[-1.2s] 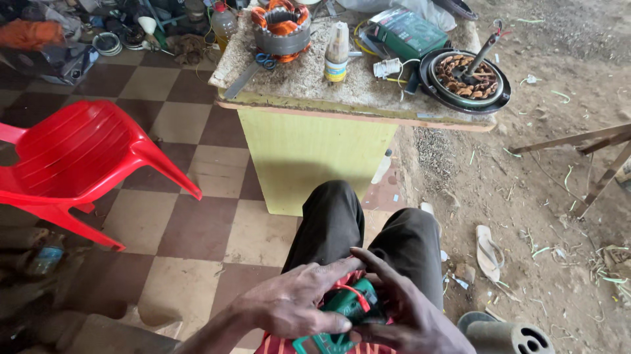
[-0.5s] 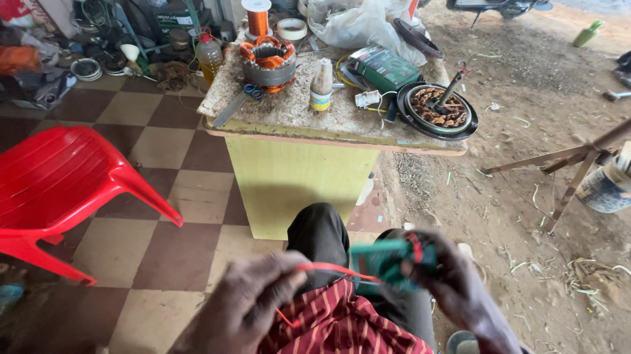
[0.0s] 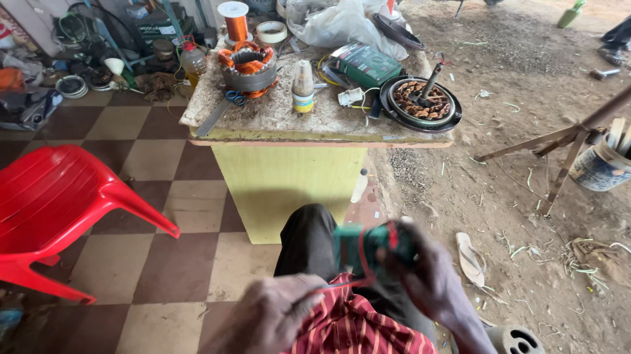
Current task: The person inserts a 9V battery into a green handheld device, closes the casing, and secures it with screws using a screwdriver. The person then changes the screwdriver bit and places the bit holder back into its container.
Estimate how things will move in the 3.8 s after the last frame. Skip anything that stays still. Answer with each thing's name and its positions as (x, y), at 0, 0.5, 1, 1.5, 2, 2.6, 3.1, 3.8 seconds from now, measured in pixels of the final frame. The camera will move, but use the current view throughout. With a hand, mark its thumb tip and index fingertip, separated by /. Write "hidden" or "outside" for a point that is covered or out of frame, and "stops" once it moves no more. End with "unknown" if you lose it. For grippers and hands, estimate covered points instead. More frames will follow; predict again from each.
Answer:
green digital multimeter: (373, 250) (396, 284) (440, 238) (370, 350) outside outside outside (331, 302)
red and black test leads: (335, 285) (384, 277) (325, 319) (317, 317) (305, 312) (308, 313) (309, 315) (305, 345)
left hand: (318, 297)/(322, 291) (316, 348)/(314, 353) (244, 325)/(246, 325) (336, 344)/(331, 308) (344, 335)/(333, 332) (346, 339)/(339, 324) (340, 344)/(330, 342) (320, 324)/(332, 315)
right hand: (383, 260)/(388, 228) (420, 255)/(410, 241) (472, 241)/(460, 236) (358, 321)/(354, 306) (351, 333)/(355, 324) (353, 327)/(359, 323) (358, 326)/(363, 322) (355, 180)/(357, 164)

